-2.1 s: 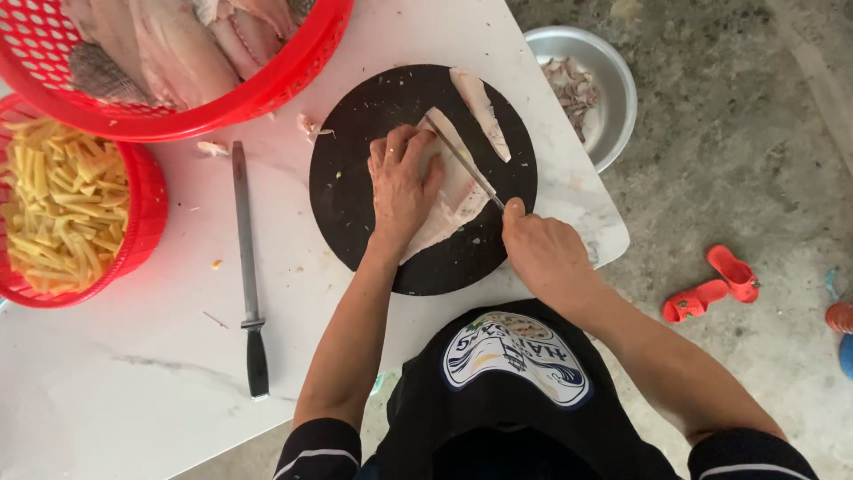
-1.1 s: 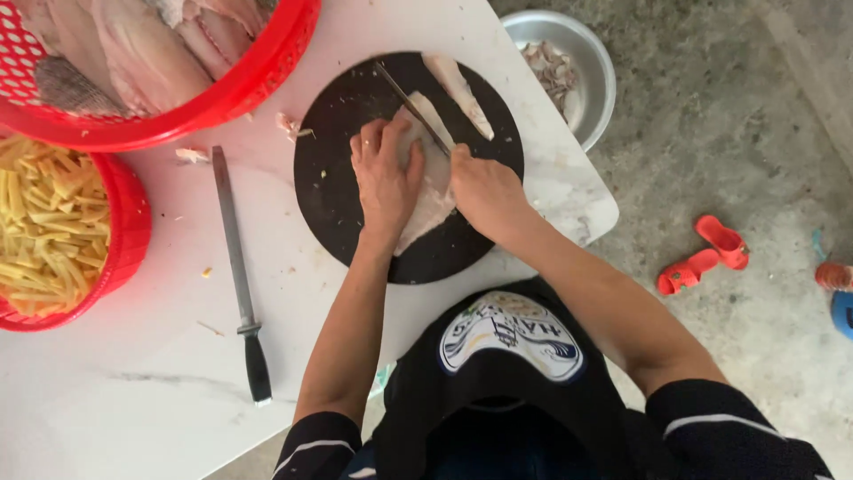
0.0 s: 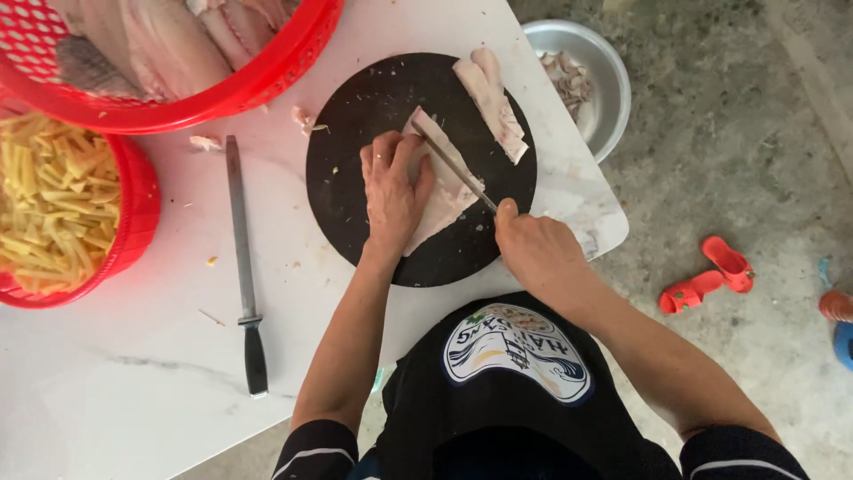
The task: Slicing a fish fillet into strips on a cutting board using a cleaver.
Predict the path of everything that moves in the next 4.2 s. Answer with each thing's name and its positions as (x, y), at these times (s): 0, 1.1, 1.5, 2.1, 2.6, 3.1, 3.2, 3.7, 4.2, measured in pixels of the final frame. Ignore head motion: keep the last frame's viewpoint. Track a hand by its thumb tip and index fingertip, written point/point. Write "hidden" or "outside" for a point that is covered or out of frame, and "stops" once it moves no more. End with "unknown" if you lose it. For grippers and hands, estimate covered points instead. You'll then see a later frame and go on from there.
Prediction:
cleaver with wooden handle: (457, 169) (450, 110) (464, 166) (456, 174) (417, 134) (464, 192) (440, 159) (446, 180) (397, 123)
left hand: (427, 161)/(424, 141) (424, 164)/(419, 145) (434, 176)/(420, 156) (429, 178)/(420, 153) (424, 179)/(418, 153) (423, 178)/(417, 156) (422, 179)/(416, 157) (420, 182)/(410, 162) (419, 185)/(414, 165)
right hand: (503, 225)/(517, 223) (487, 175)/(495, 162) (511, 228)/(522, 224) (512, 239)/(518, 232) (466, 196)/(463, 184) (513, 251)/(520, 241) (486, 212)/(497, 207) (493, 234)/(510, 235) (453, 188)/(455, 187)

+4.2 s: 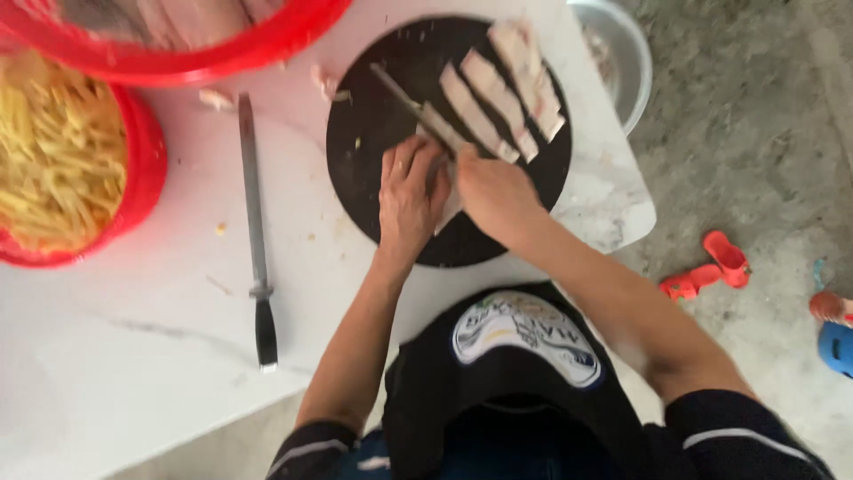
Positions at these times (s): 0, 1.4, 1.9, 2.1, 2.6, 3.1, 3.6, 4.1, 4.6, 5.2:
cleaver with wooden handle: (418, 113) (476, 168) (425, 144) (423, 153) (437, 112) (455, 198) (461, 202) (474, 123) (695, 155) (678, 161)
pale fish fillet piece: (445, 171) (445, 171) (445, 171) (445, 171) (445, 171) (445, 171) (445, 171) (450, 211) hidden hidden
bunch of fish strips: (504, 97) (504, 97) (504, 97) (504, 97) (504, 97) (504, 97) (504, 97) (542, 112) (571, 127) (580, 117)
left hand: (439, 177)/(436, 156) (439, 184)/(425, 166) (435, 187)/(431, 165) (433, 183)/(428, 166) (426, 180)/(422, 166) (430, 195)/(424, 180) (423, 194)/(414, 174) (443, 242)/(443, 211) (467, 150)/(570, 89) (462, 165)/(546, 109)
right hand: (471, 183)/(473, 182) (517, 223)/(535, 226) (477, 200)/(481, 194) (474, 213)/(480, 208) (483, 169)/(491, 164) (509, 252)/(517, 251) (521, 264)/(518, 244) (518, 206)/(527, 191) (695, 217)/(705, 236) (677, 219)/(688, 239)

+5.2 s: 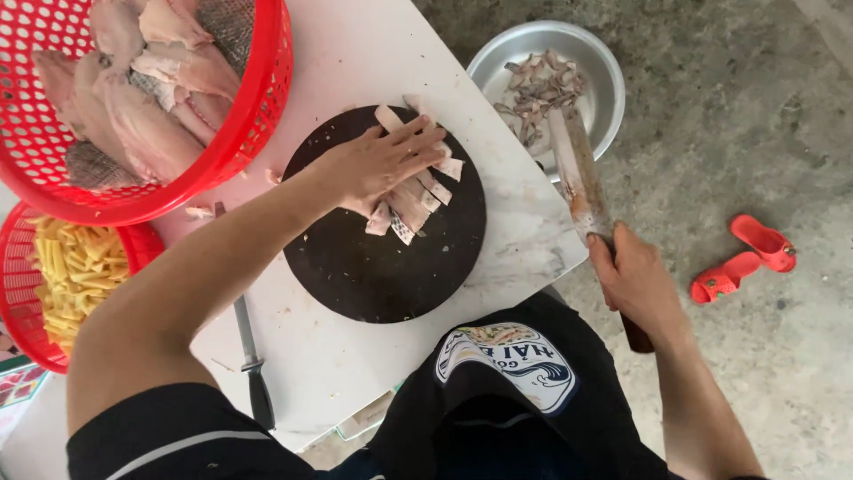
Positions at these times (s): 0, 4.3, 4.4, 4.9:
cleaver with wooden handle: (581, 180) hidden (664, 190) (570, 174)
whole skin-on fish fillet: hidden (134, 117) (172, 178) (355, 251)
left hand: (375, 216)/(440, 154) (73, 50)/(98, 38) (129, 113)/(150, 98) (337, 308)/(346, 282)

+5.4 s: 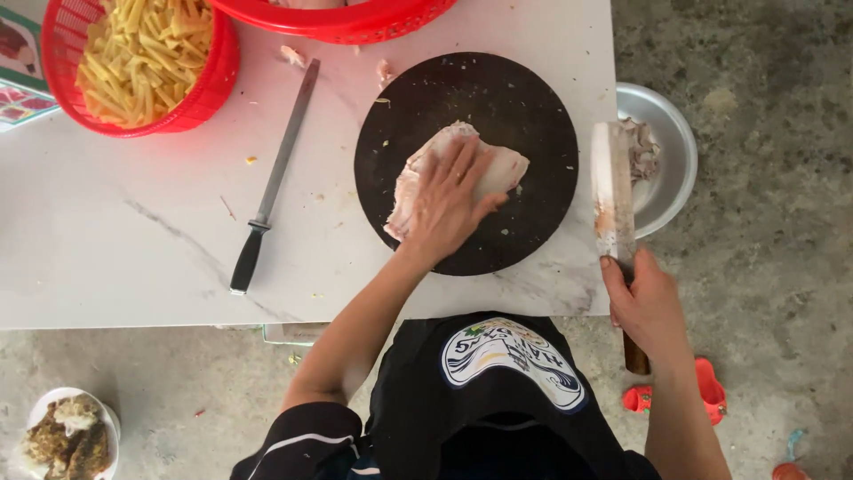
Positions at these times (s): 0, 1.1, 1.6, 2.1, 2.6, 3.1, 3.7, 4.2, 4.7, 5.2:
cleaver with wooden handle: (613, 200) (556, 167) (522, 170) (458, 112) (540, 161) (556, 161) (548, 175) (551, 162) (569, 182) (571, 186)
whole skin-on fish fillet: (453, 180) (455, 165) (445, 161) (445, 161) (460, 160) (455, 165) (456, 182) (458, 172) stops
small fish trimming: hidden hidden hidden hidden (499, 118) (516, 110) (530, 107) stops
left hand: (497, 194)/(477, 146) (483, 138)/(472, 103) (489, 197)/(485, 172) (489, 199)/(487, 175) (474, 203)/(461, 176) (514, 207)/(521, 177) (478, 175)/(461, 131) (473, 198)/(471, 163) (503, 271)/(512, 229) (507, 254)/(513, 216)
right hand: (603, 260)/(620, 276) (566, 231)/(589, 242) (558, 206)/(568, 206) (519, 163)/(520, 155) (577, 215)/(592, 206) (582, 219)/(604, 222) (578, 232)/(599, 233) (578, 229)/(601, 232) (587, 244)/(609, 247) (587, 254)/(608, 253)

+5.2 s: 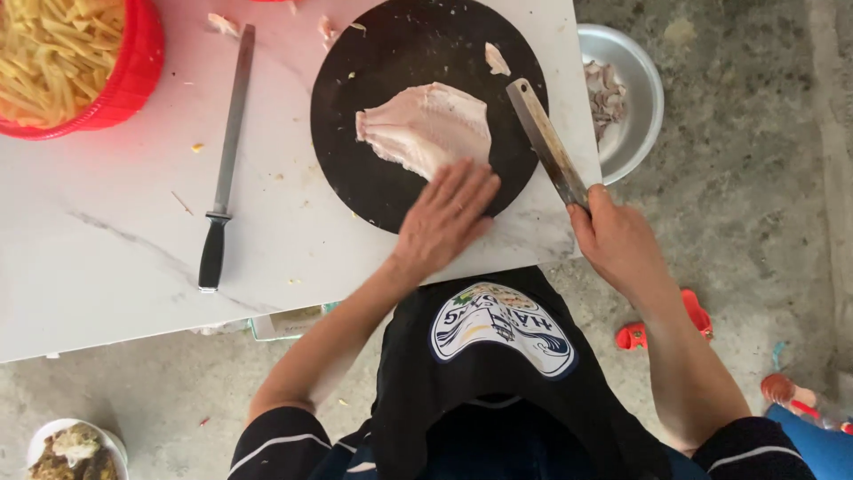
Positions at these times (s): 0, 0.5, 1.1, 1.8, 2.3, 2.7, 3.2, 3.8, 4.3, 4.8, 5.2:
cleaver with wooden handle: (549, 147) (554, 152) (515, 90) (572, 72) (562, 140) (460, 169) (436, 180) (429, 186) (450, 171) (436, 184) (458, 127)
whole skin-on fish fillet: (431, 131) (431, 131) (431, 131) (441, 123) (435, 149) (409, 149) (410, 148) (405, 151) (407, 151) (409, 143) (406, 157)
left hand: (491, 224)/(494, 183) (481, 213)/(482, 182) (468, 205)/(435, 174) (474, 156)/(436, 149) (457, 168)/(456, 155) (426, 168)/(422, 146) (422, 181)/(419, 159) (424, 182)/(413, 158) (427, 176)/(417, 156) (433, 181)/(419, 160) (445, 195)/(425, 167)
right hand: (572, 214)/(593, 211) (575, 216)/(597, 216) (517, 172)/(533, 154) (569, 157)/(551, 134) (614, 143)/(528, 153) (484, 225)/(471, 160) (446, 229)/(444, 157) (444, 229)/(439, 163) (476, 219)/(463, 160) (452, 228)/(442, 166) (472, 178)/(477, 133)

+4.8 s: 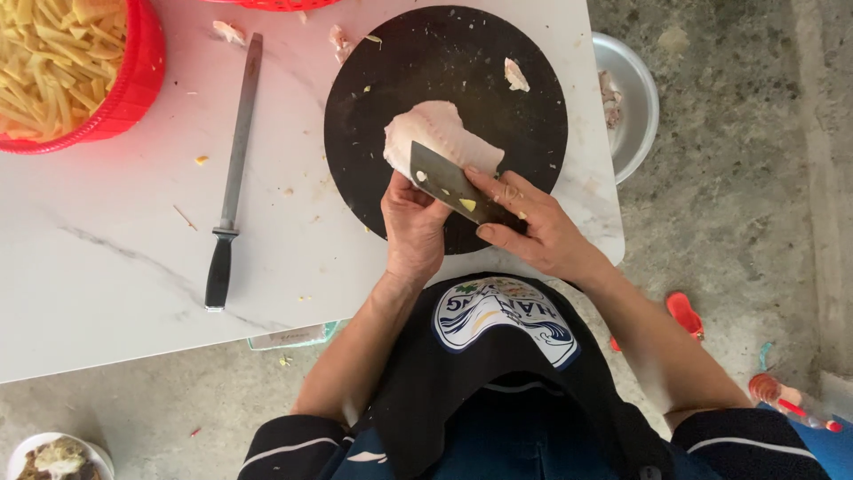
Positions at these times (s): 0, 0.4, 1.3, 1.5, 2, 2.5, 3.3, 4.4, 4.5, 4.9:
cleaver with wooden handle: (465, 191) (488, 133) (472, 197) (470, 192) (486, 137) (472, 195) (478, 202) (488, 191) (478, 198) (468, 201)
whole skin-on fish fillet: (439, 149) (435, 163) (445, 161) (434, 156) (436, 165) (437, 162) (436, 173) (444, 173) (451, 173) (446, 168)
left hand: (457, 186)/(441, 165) (469, 201)/(447, 171) (465, 199)/(449, 174) (459, 196)/(445, 175) (470, 202)/(453, 174) (455, 201)/(438, 175) (456, 199)/(440, 173) (467, 206)/(453, 177) (466, 209)/(451, 177) (468, 211)/(456, 183)
right hand: (481, 236)/(471, 173) (501, 185)/(508, 139) (491, 244)/(483, 168) (486, 239)/(476, 168) (504, 195)/(505, 140) (489, 243)/(481, 173) (503, 243)/(494, 176) (511, 238)/(491, 176) (503, 244)/(490, 172) (487, 248)/(480, 180)

